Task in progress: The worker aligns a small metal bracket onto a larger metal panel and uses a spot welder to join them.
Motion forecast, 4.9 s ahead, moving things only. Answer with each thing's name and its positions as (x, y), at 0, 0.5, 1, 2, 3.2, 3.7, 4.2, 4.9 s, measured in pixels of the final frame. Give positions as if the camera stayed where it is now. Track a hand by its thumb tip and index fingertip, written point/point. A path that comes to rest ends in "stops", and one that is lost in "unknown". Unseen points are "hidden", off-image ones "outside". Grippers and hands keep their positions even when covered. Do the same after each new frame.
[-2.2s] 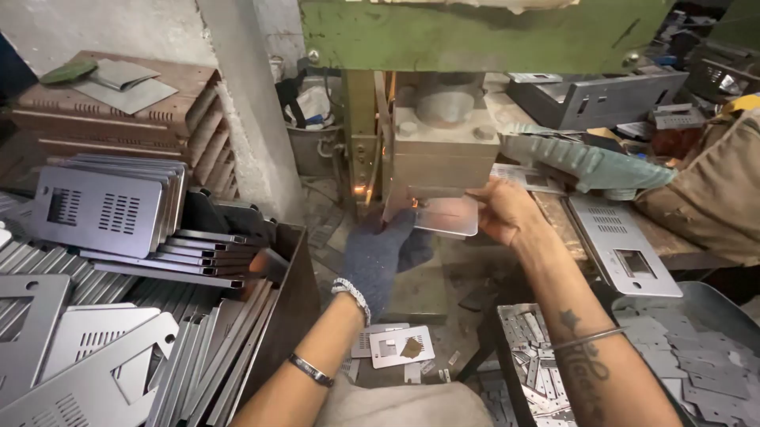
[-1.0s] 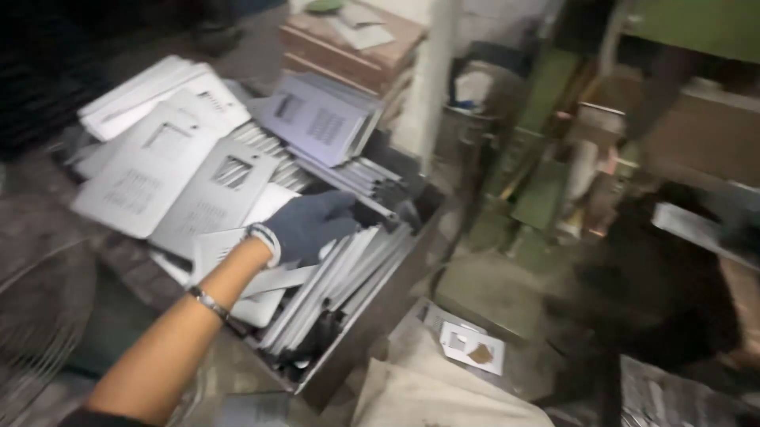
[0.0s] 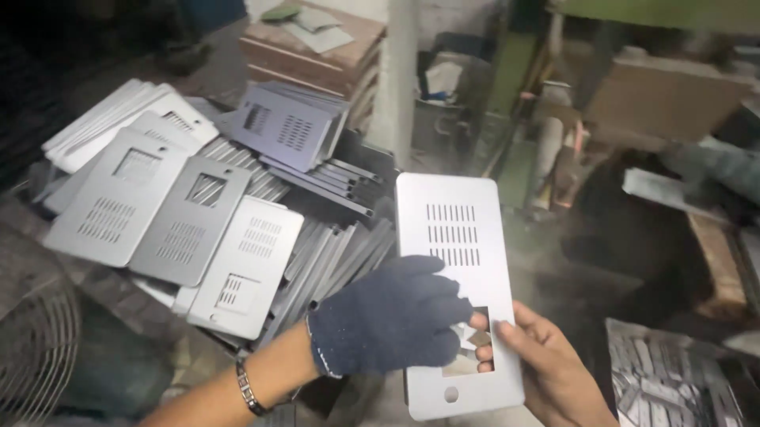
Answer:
vented metal panel with square cutout: (457, 294) (512, 326) (482, 227) (487, 242) (478, 230) (481, 221) (531, 186) (549, 160)
small metal hinge bracket: hidden hidden hidden (512, 281) (503, 264) (509, 257) (563, 210) (572, 182)
left hand: (446, 345)/(444, 333) (479, 321)/(498, 308) (463, 249)/(478, 237) (474, 275)/(485, 264) (458, 256)/(473, 240) (461, 250)/(480, 238) (511, 213)/(520, 201) (541, 165)/(542, 167)
right hand: (527, 315)/(482, 305) (587, 322)/(550, 312) outside (524, 296)/(526, 287) (525, 303)/(521, 293) (536, 296)/(530, 287) (596, 248)/(590, 243) (625, 200)/(617, 201)

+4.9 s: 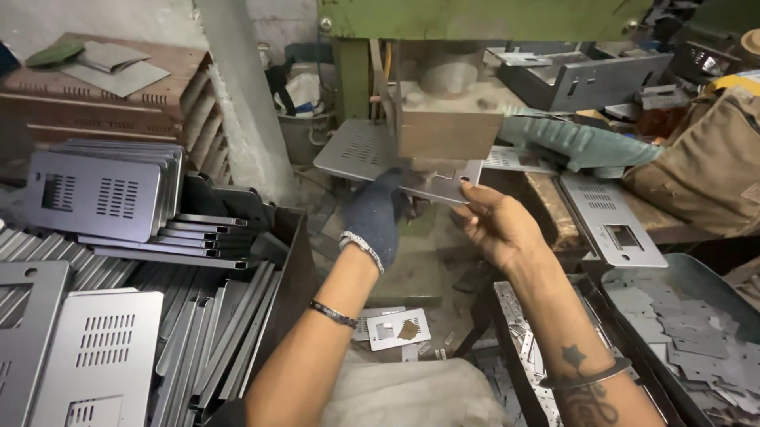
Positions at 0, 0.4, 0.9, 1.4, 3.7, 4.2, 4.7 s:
vented metal panel with square cutout: (398, 166) (398, 164) (414, 168) (413, 167) hidden (465, 289) (457, 276)
small metal hinge bracket: (425, 180) (430, 181) (435, 181) (441, 181) hidden (449, 322) hidden
small square metal plate: hidden hidden hidden hidden (660, 294) (519, 304) (453, 316)
left hand: (393, 171)/(396, 173) (354, 167)/(371, 169) (362, 161)/(374, 155) (372, 162)/(377, 157) unknown
right hand: (470, 185)/(465, 187) (470, 190)/(468, 187) (475, 195)/(472, 196) (475, 204)/(474, 203) (664, 286)/(671, 290) (540, 314)/(542, 296) (467, 319)/(477, 300)

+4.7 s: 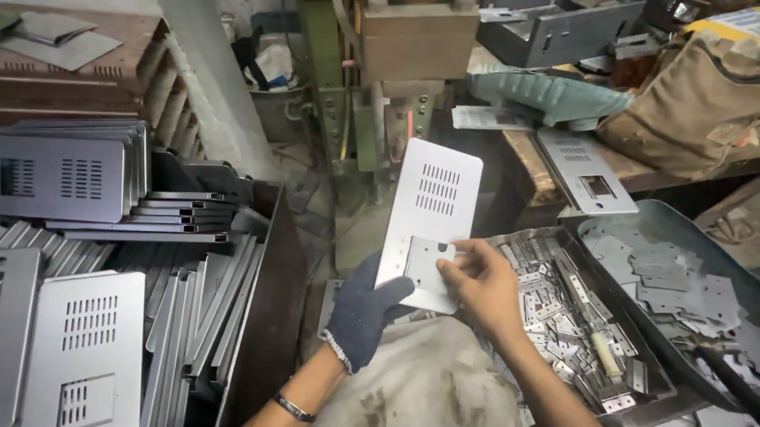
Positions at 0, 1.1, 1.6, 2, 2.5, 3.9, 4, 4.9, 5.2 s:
vented metal panel with square cutout: (430, 225) (425, 233) (424, 234) (424, 235) (462, 271) (428, 270) (430, 269) (413, 258) (409, 255)
small metal hinge bracket: hidden hidden hidden hidden (444, 294) (412, 293) (414, 291) (392, 274) hidden
small square metal plate: (429, 266) (420, 268) (417, 268) (423, 271) (527, 400) hidden hidden hidden hidden
small square metal plate: hidden hidden hidden hidden hidden (682, 263) (673, 243) (413, 283) (409, 280)
left hand: (405, 283)/(405, 252) (390, 280)/(391, 261) (389, 283)/(391, 262) (391, 288)/(393, 264) (427, 313)/(436, 287) (398, 307)/(398, 284) (401, 304)/(406, 288) (370, 294)/(389, 278) (366, 291)/(387, 271)
right hand: (442, 266)/(452, 249) (450, 253)/(456, 245) (448, 254)/(454, 246) (454, 264)/(450, 259) (538, 364)/(527, 366) (704, 271)/(704, 271) (696, 257)/(695, 256) (451, 283)/(420, 267) (452, 258)/(449, 251)

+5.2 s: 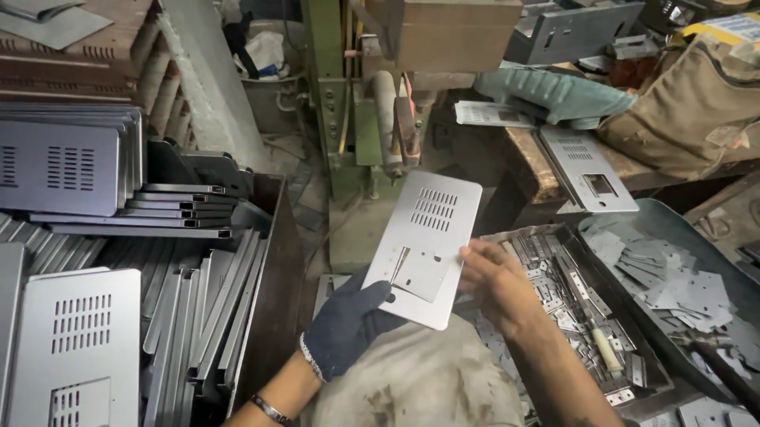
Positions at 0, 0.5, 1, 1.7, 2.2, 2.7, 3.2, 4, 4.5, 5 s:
vented metal panel with square cutout: (422, 249) (422, 255) (421, 251) (421, 251) (425, 249) (477, 173) (420, 134) (426, 131) (427, 130) (431, 120)
small square metal plate: (422, 274) (414, 283) (413, 281) (414, 280) (417, 278) (477, 200) (428, 150) (432, 143) (436, 145) (438, 133)
left hand: (381, 285)/(400, 265) (386, 294)/(396, 273) (388, 291)/(391, 271) (389, 290)/(394, 272) (390, 288)/(395, 269) (456, 209)/(452, 199) (407, 157)/(411, 154) (406, 170)/(410, 165) (410, 151)/(411, 148) (409, 142)/(410, 130)
right hand: (465, 253)/(460, 246) (441, 271)/(442, 259) (443, 267)/(440, 259) (443, 267)/(442, 259) (446, 264)/(444, 256) (505, 184)/(495, 177) (447, 128)/(440, 128) (450, 129)/(448, 128) (458, 121)/(449, 117) (458, 108)/(457, 112)

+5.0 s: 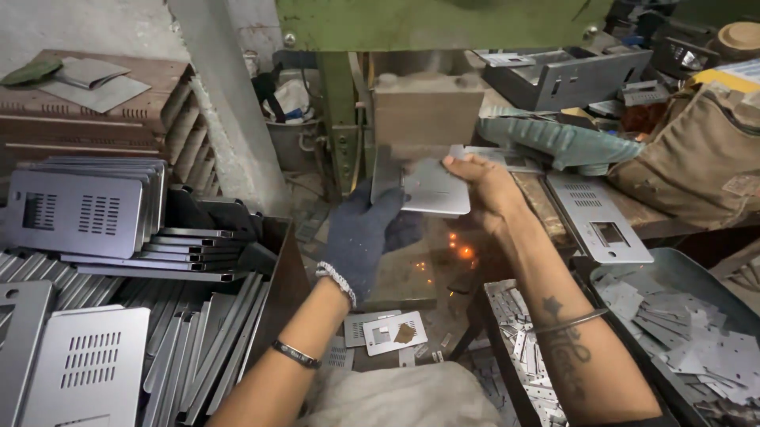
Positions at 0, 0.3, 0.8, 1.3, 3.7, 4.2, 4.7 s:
vented metal panel with square cutout: hidden hidden hidden hidden outside (75, 302) (284, 244)
left hand: (395, 195)/(399, 183) (391, 201)/(393, 193) (394, 193)/(400, 186) (393, 207)/(398, 195) outside (75, 362)/(119, 309) (288, 279)/(299, 251)

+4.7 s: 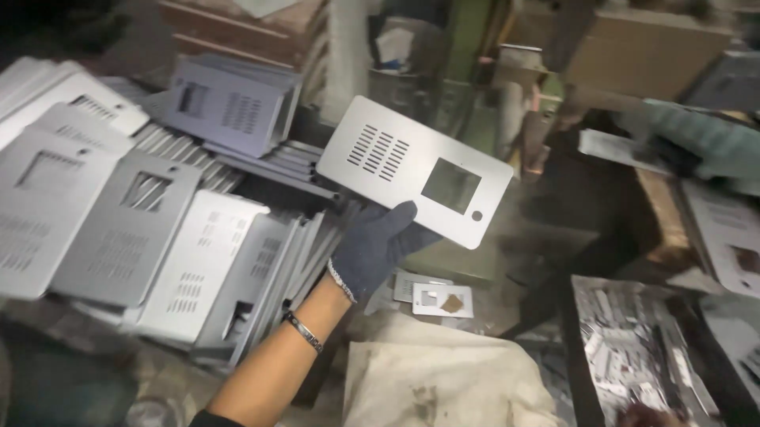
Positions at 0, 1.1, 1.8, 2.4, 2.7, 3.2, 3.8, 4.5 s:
vented metal panel with square cutout: (414, 172) (453, 211) (453, 210) (461, 215) (462, 219) (462, 218) (451, 212) (457, 199)
small metal hinge bracket: hidden hidden (653, 330) (487, 252) (487, 254) (484, 254) (478, 244) (490, 231)
left hand: (411, 205)/(423, 183) (446, 244)/(460, 234) (447, 245)/(458, 227) (452, 253)/(460, 239) (452, 253)/(464, 234) (453, 255)/(465, 238) (441, 242)/(453, 224) (450, 234)/(467, 220)
right hand: outside/(648, 418) (631, 387)/(634, 390) (670, 328)/(662, 330) (493, 261)/(496, 253) (489, 266)/(491, 252) (490, 273)/(493, 256) (499, 276)/(494, 273) (513, 264)/(509, 261)

